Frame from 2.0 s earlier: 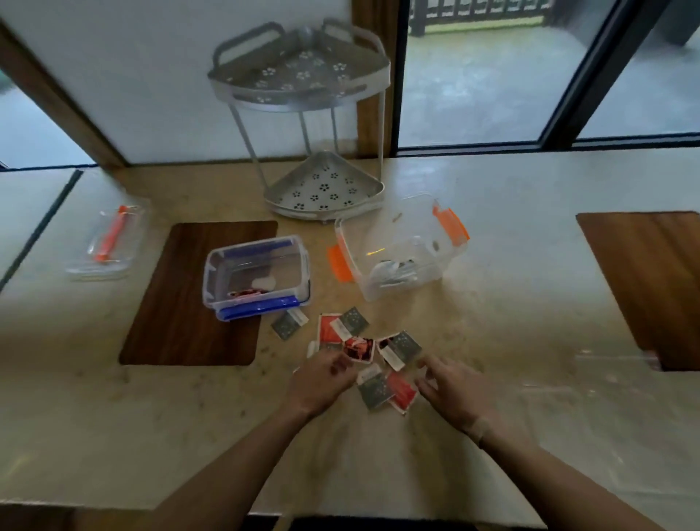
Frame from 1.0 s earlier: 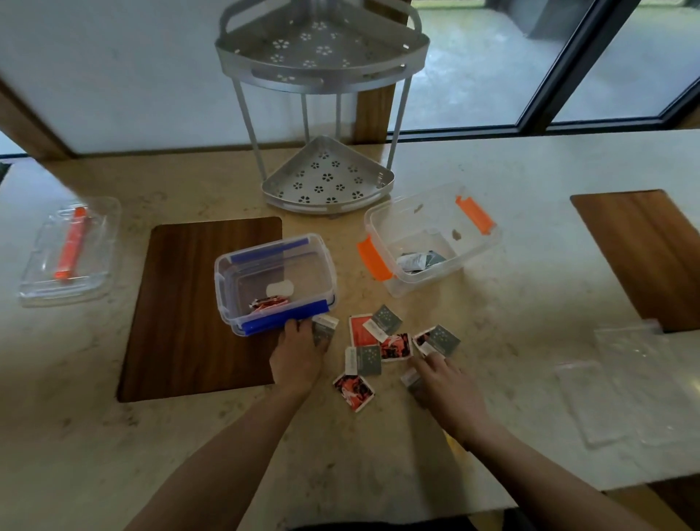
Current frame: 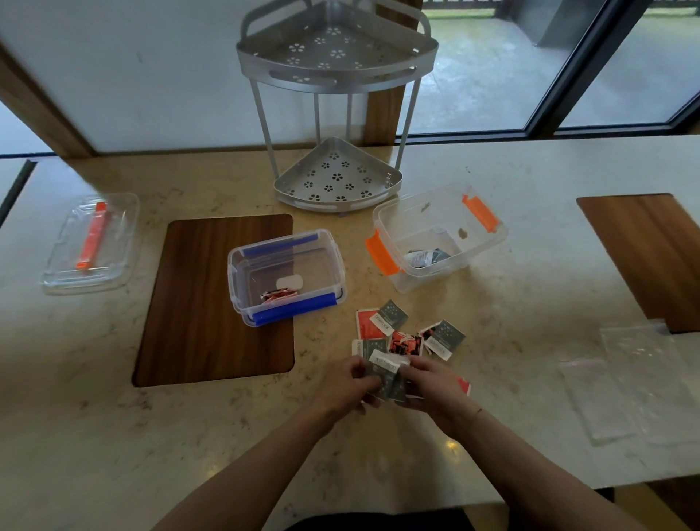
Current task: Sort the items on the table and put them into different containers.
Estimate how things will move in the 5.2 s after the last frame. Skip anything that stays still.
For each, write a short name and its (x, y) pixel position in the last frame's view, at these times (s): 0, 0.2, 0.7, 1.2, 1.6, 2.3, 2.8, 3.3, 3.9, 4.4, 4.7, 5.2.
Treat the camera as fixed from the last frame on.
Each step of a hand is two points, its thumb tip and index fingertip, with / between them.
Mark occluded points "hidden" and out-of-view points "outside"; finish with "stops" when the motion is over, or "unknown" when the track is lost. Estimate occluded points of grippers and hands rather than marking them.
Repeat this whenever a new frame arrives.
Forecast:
grey-green tea packet: (385, 371) (390, 374) (422, 390) (427, 386) hidden hidden hidden hidden hidden hidden hidden hidden
grey-green tea packet: (370, 348) (370, 348) (373, 352) (404, 373) (437, 382) (481, 390) (513, 382) (530, 372) hidden hidden hidden hidden
grey-green tea packet: (388, 317) (388, 317) (388, 317) (388, 317) (391, 316) (436, 328) (447, 338) (448, 339) (500, 362) (497, 325) (467, 239) (429, 220)
left hand: (378, 376)/(377, 371) (387, 377)/(379, 379) (375, 352)/(366, 331) (398, 361)/(399, 363) (395, 319)/(387, 314) (439, 325)/(435, 325) (451, 332)/(444, 322) (447, 359)/(452, 342) (509, 369)/(495, 350) (507, 324)/(494, 313) (471, 251)/(464, 239) (436, 226)/(436, 226)
right hand: (399, 366)/(389, 361) (395, 370)/(392, 363) (423, 386)/(421, 378) (425, 363)/(416, 364) (445, 378)/(447, 366) (486, 386)/(485, 376) (519, 377)/(516, 366) (535, 368)/(532, 357) (531, 357)/(519, 353) (510, 325)/(503, 310) (482, 242)/(479, 229) (431, 221)/(437, 226)

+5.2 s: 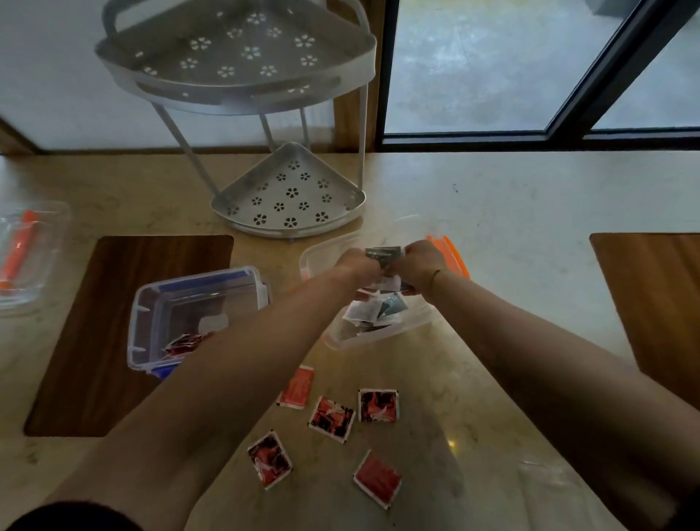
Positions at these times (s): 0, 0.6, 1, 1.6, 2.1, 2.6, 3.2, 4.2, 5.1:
grey-green tea packet: (384, 261) (392, 272) stops
red tea packet: (331, 418) (331, 418) (331, 418) (331, 418) (331, 418) (331, 418) (331, 418) (333, 421) (321, 439)
red tea packet: (377, 478) (377, 478) (377, 478) (377, 478) (376, 470) (377, 470) (305, 482) hidden hidden
red tea packet: (269, 459) (269, 459) (269, 459) (269, 459) (270, 463) (272, 462) (291, 473) (380, 458) hidden
left hand: (387, 273)/(388, 271) (390, 276)/(380, 281) (378, 272)/(375, 281) (303, 402)/(306, 386) (273, 463)/(255, 426) (275, 451)/(271, 435) (291, 472)/(283, 450) (328, 417)/(337, 393) (320, 425)/(312, 425)
right hand: (381, 267)/(390, 270) (401, 265)/(402, 269) (411, 267)/(404, 259) (371, 405)/(366, 377) (377, 477)/(382, 453) (368, 482)/(372, 467) (296, 478)/(300, 456) (382, 465)/(386, 441) (323, 446)/(329, 426)

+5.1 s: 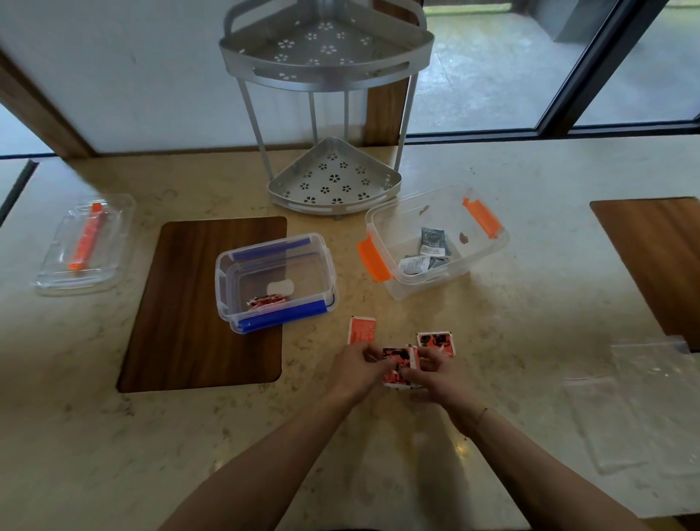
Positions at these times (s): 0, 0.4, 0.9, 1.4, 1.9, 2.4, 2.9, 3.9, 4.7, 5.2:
red tea packet: (362, 331) (363, 332) (363, 330) (440, 350) (449, 351) (490, 358) (438, 346) (284, 263) (294, 269) (294, 274)
red tea packet: (398, 366) (426, 369) (475, 374) (528, 375) (545, 373) hidden hidden hidden hidden hidden
left hand: (394, 357)/(386, 359) (366, 327)/(353, 323) (372, 324)/(362, 326) (440, 352)/(442, 338) (452, 350)/(446, 342) (501, 360)/(484, 355) (445, 346)/(432, 343) (270, 267)/(264, 260) (279, 267)/(279, 267) (279, 270)/(277, 276)
right hand: (401, 371)/(404, 354) (428, 375)/(431, 357) (480, 380)/(484, 361) (532, 383)/(535, 363) (551, 378)/(550, 359) (522, 370)/(514, 350) (456, 350)/(449, 336) (280, 263)/(278, 254) (290, 259)/(286, 266) (296, 261)/(285, 262)

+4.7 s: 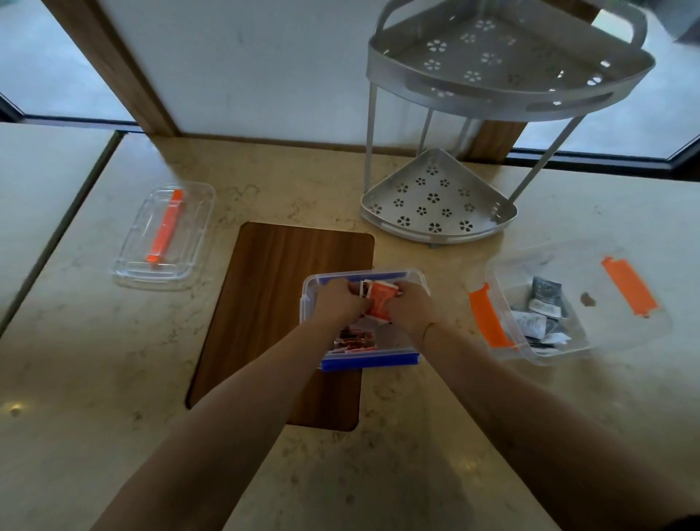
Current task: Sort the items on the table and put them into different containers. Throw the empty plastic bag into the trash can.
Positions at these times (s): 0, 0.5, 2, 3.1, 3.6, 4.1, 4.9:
left hand: (369, 300)/(367, 299) (368, 304)/(364, 308) outside outside outside outside outside
right hand: (384, 294)/(377, 300) (394, 301)/(383, 303) outside outside outside outside outside

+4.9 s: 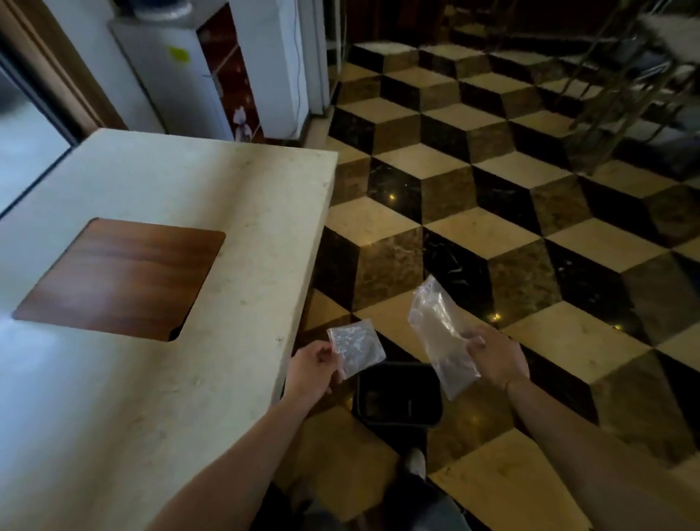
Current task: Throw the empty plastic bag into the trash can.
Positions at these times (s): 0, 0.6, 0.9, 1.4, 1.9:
small clear plastic bag: (355, 347) (399, 348) (386, 365) (386, 396) hidden
large clear plastic bag: (443, 334) (487, 360) (451, 373) (423, 405) hidden
left hand: (336, 355)/(339, 353) (381, 353)/(385, 349) (374, 371)/(377, 366) (376, 402)/(378, 397) (375, 401)/(375, 402)
right hand: (477, 340)/(457, 338) (503, 351)/(495, 364) (468, 373)/(459, 382) (426, 404)/(422, 400) (414, 405)/(414, 409)

